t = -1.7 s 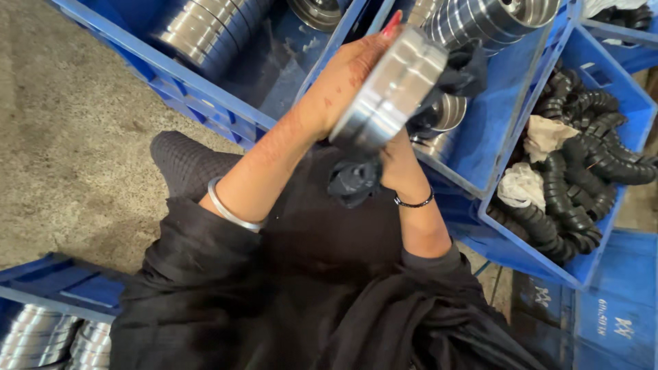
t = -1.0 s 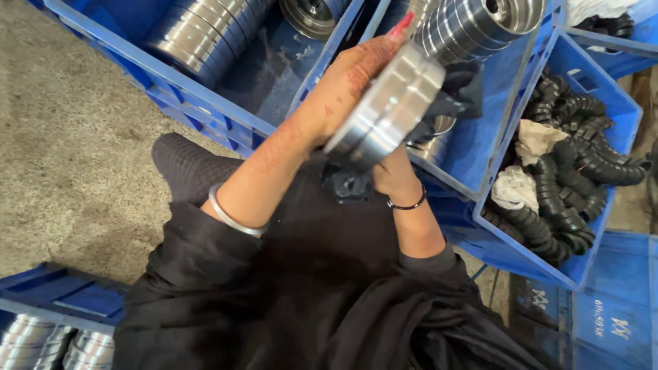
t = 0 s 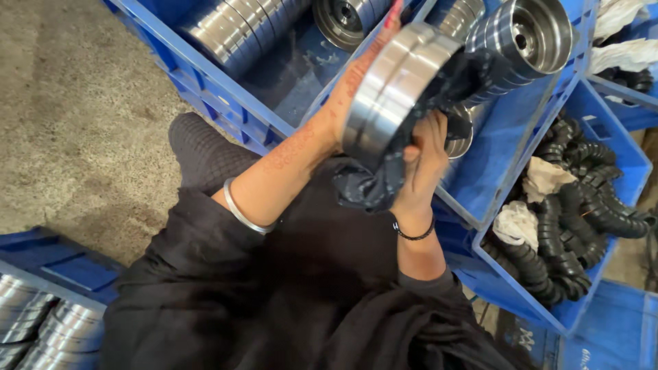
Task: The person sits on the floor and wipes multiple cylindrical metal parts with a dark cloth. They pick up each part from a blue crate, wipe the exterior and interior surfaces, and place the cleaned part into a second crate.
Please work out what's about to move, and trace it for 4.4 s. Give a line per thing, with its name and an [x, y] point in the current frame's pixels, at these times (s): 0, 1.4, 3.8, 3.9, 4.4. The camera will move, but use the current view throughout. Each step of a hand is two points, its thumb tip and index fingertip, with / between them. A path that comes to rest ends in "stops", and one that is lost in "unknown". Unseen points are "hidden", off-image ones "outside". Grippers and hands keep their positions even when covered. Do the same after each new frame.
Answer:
shiny steel cylindrical drum: [399, 95] [388, 85] [463, 103] [453, 103] [438, 94]
dark patterned cloth: [411, 139] [405, 123] [492, 124] [481, 123] [485, 98]
left hand: [386, 22]/[421, 20] [372, 20]/[424, 35] outside/[312, 2] outside outside
right hand: [406, 144]/[409, 116] [335, 157]/[392, 106] [420, 142]/[462, 99] [418, 144]/[451, 100] [426, 147]/[452, 116]

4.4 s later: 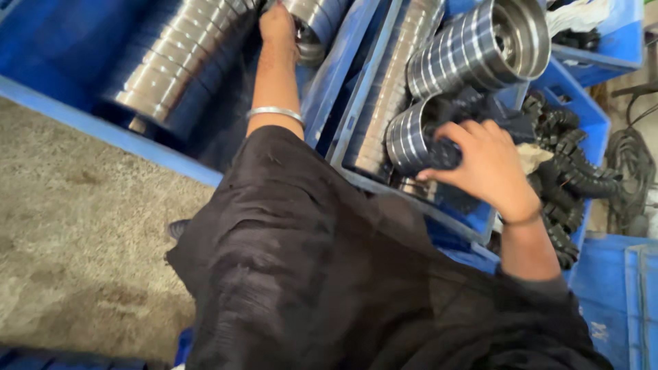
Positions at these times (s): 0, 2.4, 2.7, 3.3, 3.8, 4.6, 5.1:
shiny steel cylindrical drum: [432, 132] [497, 189] stops
shiny steel cylindrical drum: [300, 14] [382, 125] [418, 168] [414, 129] [421, 169] [429, 147] [397, 152]
dark patterned cloth: [475, 121] [447, 131] [418, 133] [404, 180] [413, 215] [548, 185] [442, 157]
left hand: outside/[294, 1] [468, 152]/[417, 151] [462, 256]/[425, 207] unknown
right hand: [425, 178]/[444, 141] [462, 141]/[463, 109] [464, 130]/[441, 122] [448, 121]/[410, 103] [430, 142]/[405, 118] [446, 167]/[484, 149] [381, 201]/[382, 166]

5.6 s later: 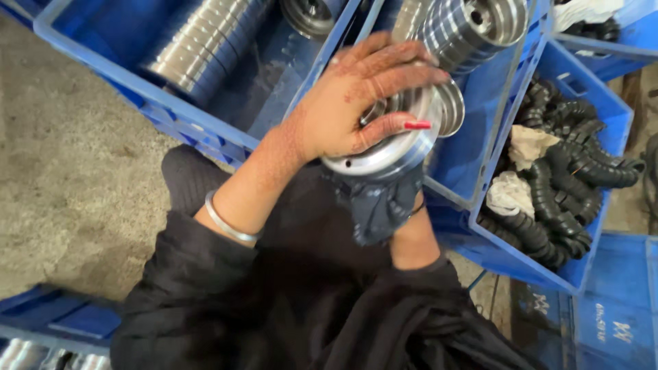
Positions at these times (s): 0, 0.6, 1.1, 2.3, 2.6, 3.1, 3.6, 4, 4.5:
shiny steel cylindrical drum: [386, 125] [388, 130] [394, 112] [321, 75] [355, 83] [352, 79] [344, 72] [361, 91] [353, 82]
dark patterned cloth: [378, 200] [363, 208] [410, 147] [386, 93] [384, 106] [397, 90] [386, 86] [393, 101] [390, 94]
left hand: [411, 108]/[431, 65] [424, 116]/[436, 62] [399, 56]/[417, 39] [305, 26]/[343, 21] [323, 28]/[362, 24] [334, 29]/[371, 19] [320, 30]/[359, 22] [339, 29]/[384, 32] [323, 11]/[383, 35]
right hand: [348, 158]/[350, 127] [345, 165]/[342, 142] [349, 156]/[344, 137] [352, 144]/[357, 116] [351, 147]/[353, 110] [351, 153]/[353, 115] [357, 147]/[349, 118] [370, 132]/[367, 109] [359, 139]/[356, 121]

